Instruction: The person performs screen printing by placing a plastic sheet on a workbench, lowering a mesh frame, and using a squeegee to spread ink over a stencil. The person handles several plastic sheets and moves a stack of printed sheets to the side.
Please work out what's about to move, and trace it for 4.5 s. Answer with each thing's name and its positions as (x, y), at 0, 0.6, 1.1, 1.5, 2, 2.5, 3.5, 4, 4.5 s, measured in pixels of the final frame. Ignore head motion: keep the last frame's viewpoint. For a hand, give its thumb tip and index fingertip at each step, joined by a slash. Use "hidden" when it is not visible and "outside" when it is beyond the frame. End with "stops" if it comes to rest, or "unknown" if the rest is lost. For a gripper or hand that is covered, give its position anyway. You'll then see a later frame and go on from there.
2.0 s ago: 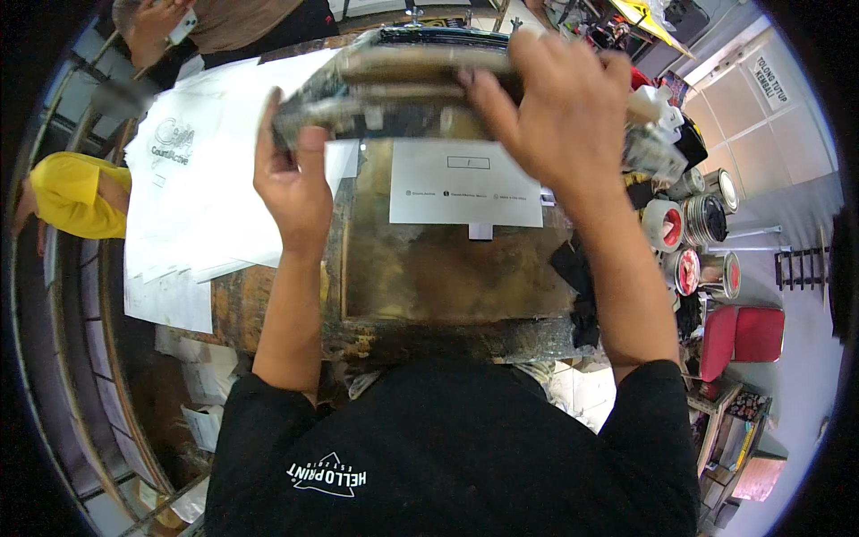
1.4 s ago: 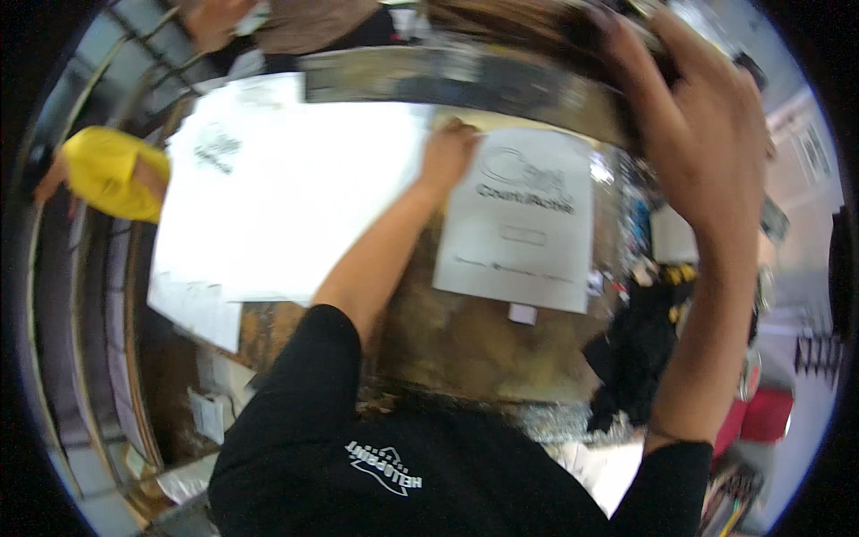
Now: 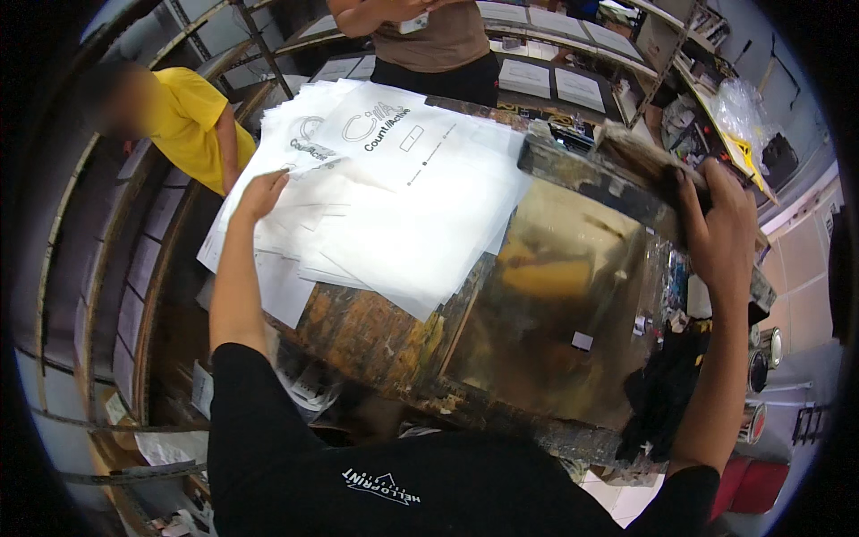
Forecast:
screen printing mesh frame: (631, 188) (644, 219) (688, 214) (679, 198) (621, 250) (583, 261) (639, 239) (667, 179) (625, 164)
wooden squeegee: (671, 172) (669, 194) (699, 183) (683, 177) (628, 258) (583, 306) (662, 235) (670, 192) (674, 150)
printed white plastic sheet: (317, 168) (463, 307) (593, 257) (596, 265) (593, 327) (593, 327) (593, 327) (574, 265) (517, 241)
left hand: (289, 175)/(288, 171) (519, 327)/(496, 291) (601, 316)/(611, 278) (605, 334)/(616, 294) (503, 280)/(484, 223) (486, 346)/(469, 285) (507, 222)/(469, 175) (546, 188)/(544, 178) (442, 169)/(440, 168)
right hand: (683, 169)/(707, 173) (659, 187)/(688, 188) (692, 160)/(703, 186) (678, 140)/(700, 185) (621, 271)/(646, 246) (593, 311)/(590, 301) (643, 231)/(675, 232) (688, 122)/(710, 163) (684, 155)/(709, 166)

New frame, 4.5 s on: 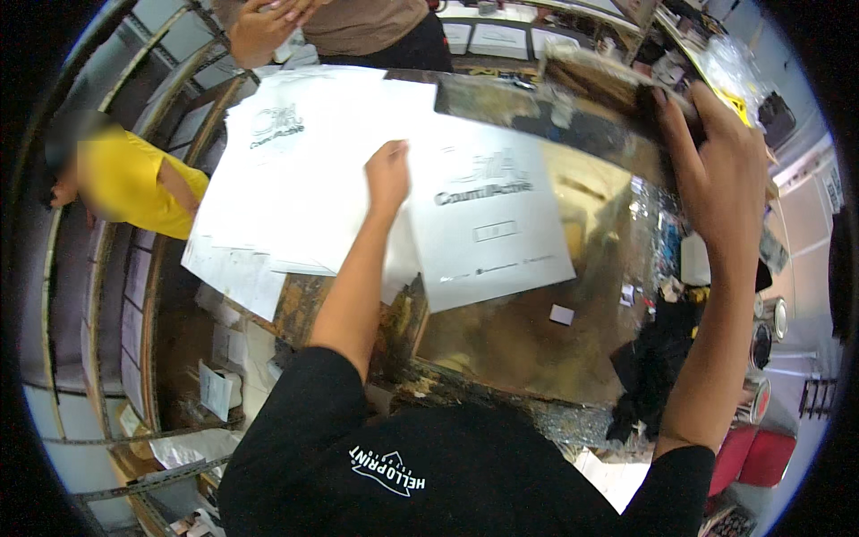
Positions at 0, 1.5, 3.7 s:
screen printing mesh frame: (584, 118) (584, 138) (639, 151)
wooden squeegee: (644, 97) (641, 122) (663, 114)
stack of white plastic sheets: (289, 175) (311, 152) (347, 181)
left hand: (401, 144)/(401, 143) (278, 107)/(275, 109) (511, 249)/(500, 211)
right hand: (655, 102)/(691, 115) (658, 123)/(695, 127) (645, 79)/(675, 122)

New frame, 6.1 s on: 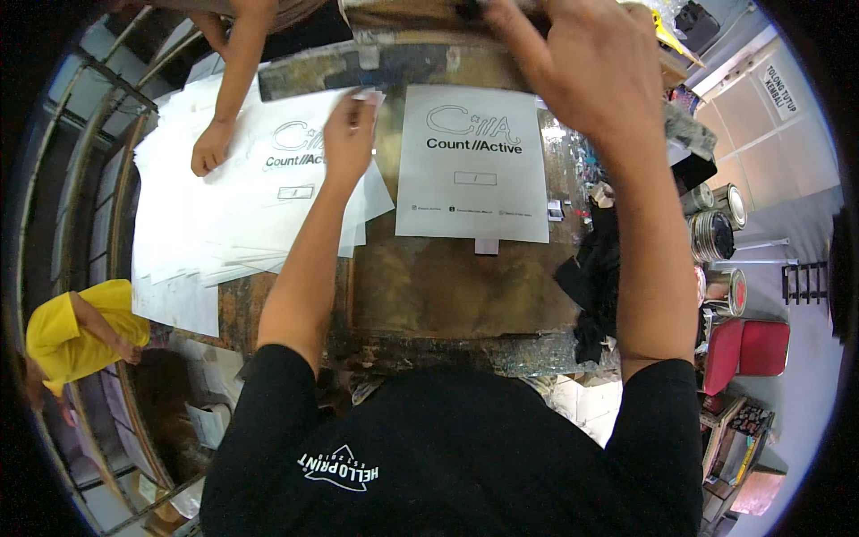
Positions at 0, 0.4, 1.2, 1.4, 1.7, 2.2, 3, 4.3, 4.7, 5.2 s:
screen printing mesh frame: (470, 60) (437, 13) (445, 31) (447, 35) (459, 49) (499, 33) (497, 46) (468, 146) (481, 137) (479, 29)
wooden squeegee: (497, 19) outside outside outside (499, 6) outside (489, 14) (481, 175) (502, 165) (498, 91)
printed white plastic sheet: (472, 161) (472, 163) (203, 214) (179, 243) (179, 243) (179, 243) hidden hidden hidden hidden
printed white plastic sheet: (301, 175) (301, 175) (301, 175) (300, 173) (304, 171) (437, 144) (479, 156) (479, 156) (479, 156) (472, 160)
left hand: (372, 101)/(368, 91) (419, 96)/(416, 97) (148, 239)/(146, 249) (316, 213)/(312, 179) (350, 201)/(349, 174) (492, 191)/(496, 163) (437, 147)/(401, 109) (391, 270)/(342, 213) (363, 204)/(315, 167) (413, 87)/(405, 76)
right hand: outside/(541, 32) outside outside outside outside outside/(540, 16) outside/(543, 25) (495, 180)/(486, 166) (473, 181)/(514, 154) outside

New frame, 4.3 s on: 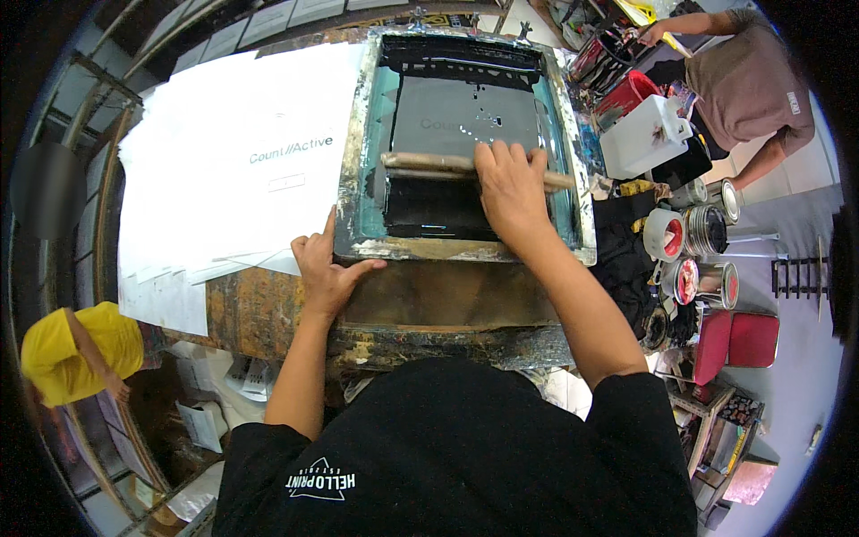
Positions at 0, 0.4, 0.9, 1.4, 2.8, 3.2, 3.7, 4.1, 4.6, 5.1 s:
screen printing mesh frame: (463, 141) (481, 132) (488, 20) (475, 16) (484, 27) (521, 10) (532, 54) (484, 120) (467, 138) (463, 136)
wooden squeegee: (476, 170) (503, 161) (504, 85) outside outside outside (528, 6) (501, 128) (477, 214) (477, 146)
printed white plastic sheet: (474, 151) (474, 151) (465, 155) (427, 142) (196, 235) (196, 235) hidden hidden hidden hidden
printed white plastic sheet: (289, 165) (289, 165) (289, 165) (289, 165) (431, 141) (473, 149) (484, 151) (475, 223) hidden hidden
left hand: (383, 267)/(333, 209) (356, 200)/(305, 162) (406, 79)/(397, 69) (327, 84)/(319, 87) (476, 191)/(478, 169) (517, 206)/(519, 182) (465, 231)/(455, 188) (365, 206)/(310, 137) (390, 270)/(342, 219) (392, 266)/(339, 210)
right hand: (490, 175)/(481, 161) (473, 177)/(515, 150) outside outside outside/(549, 0) outside/(558, 4) outside (485, 140)/(511, 106) (493, 217)/(485, 205) (492, 160)/(486, 136)

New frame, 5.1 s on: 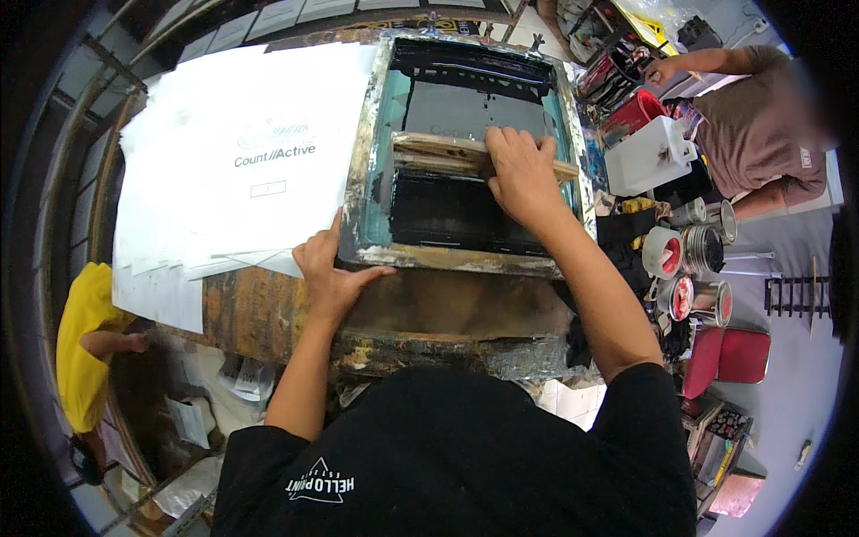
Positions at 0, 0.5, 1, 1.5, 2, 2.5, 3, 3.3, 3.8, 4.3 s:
screen printing mesh frame: (470, 148) (491, 144) (517, 45) (535, 38) (523, 56) (529, 40) (536, 39) (509, 42) (499, 46) (529, 62)
wooden squeegee: (483, 158) (500, 207) (529, 116) outside (548, 20) (550, 9) (585, 10) (547, 1) (546, 9) (552, 20)
printed white plastic sheet: hidden hidden (479, 158) (466, 162) (471, 145) (349, 111) (234, 203) (143, 262) stops
printed white plastic sheet: hidden hidden hidden hidden hidden hidden hidden hidden (266, 177) (445, 168)
left hand: (392, 274)/(341, 215) (390, 243)/(330, 189) (416, 81)/(399, 72) (393, 94)/(375, 81) (408, 73)/(404, 66) (242, 137)/(243, 140) (156, 227)/(157, 229) (282, 199)/(276, 173) (314, 174)/(308, 150) (487, 194)/(484, 169)
right hand: (497, 173)/(492, 149) (487, 217)/(509, 199) outside/(585, 23) outside (503, 9)/(555, 18) outside/(552, 3) outside/(578, 0) outside/(568, 6) outside/(556, 8) outside/(555, 10)

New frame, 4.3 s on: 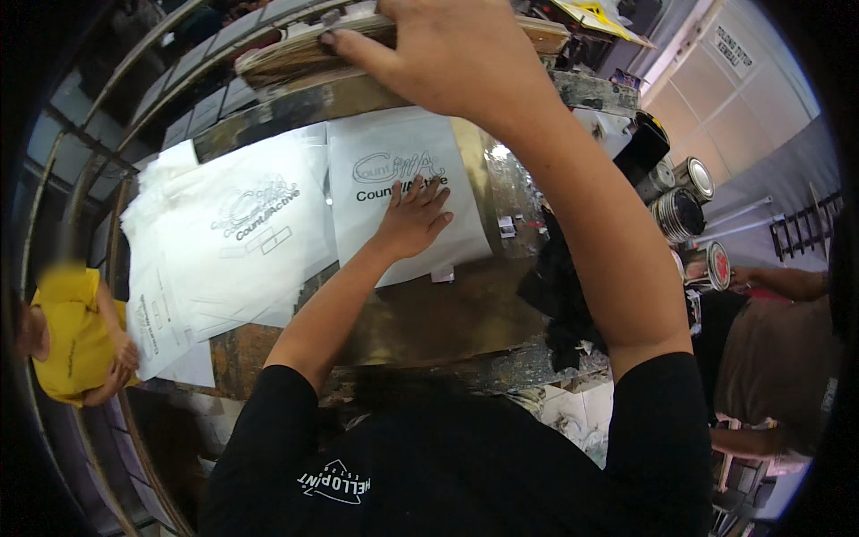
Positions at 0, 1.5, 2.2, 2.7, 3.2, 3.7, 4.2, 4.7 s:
screen printing mesh frame: (396, 91) (355, 89) (378, 87) (402, 79) (389, 84) (418, 184) stops
wooden squeegee: (403, 47) (393, 35) (398, 36) (396, 41) (424, 168) (438, 233) (430, 217) (438, 243)
printed white plastic sheet: (405, 201) (253, 236) (340, 216) (427, 188) (424, 189) hidden hidden hidden
left hand: (448, 216)/(443, 194) (281, 243)/(269, 218) (400, 227)/(397, 204) (472, 243)/(483, 216) (363, 228)/(345, 199) (364, 307)/(315, 262) (367, 319)/(320, 266) (362, 306)/(311, 259)
right hand: (343, 22)/(412, 35) (367, 31)/(428, 19) (348, 34)/(414, 26) (341, 19)/(430, 47) (334, 29)/(411, 43) (452, 249)/(444, 216) (448, 222)/(436, 204) (447, 248)/(440, 225)

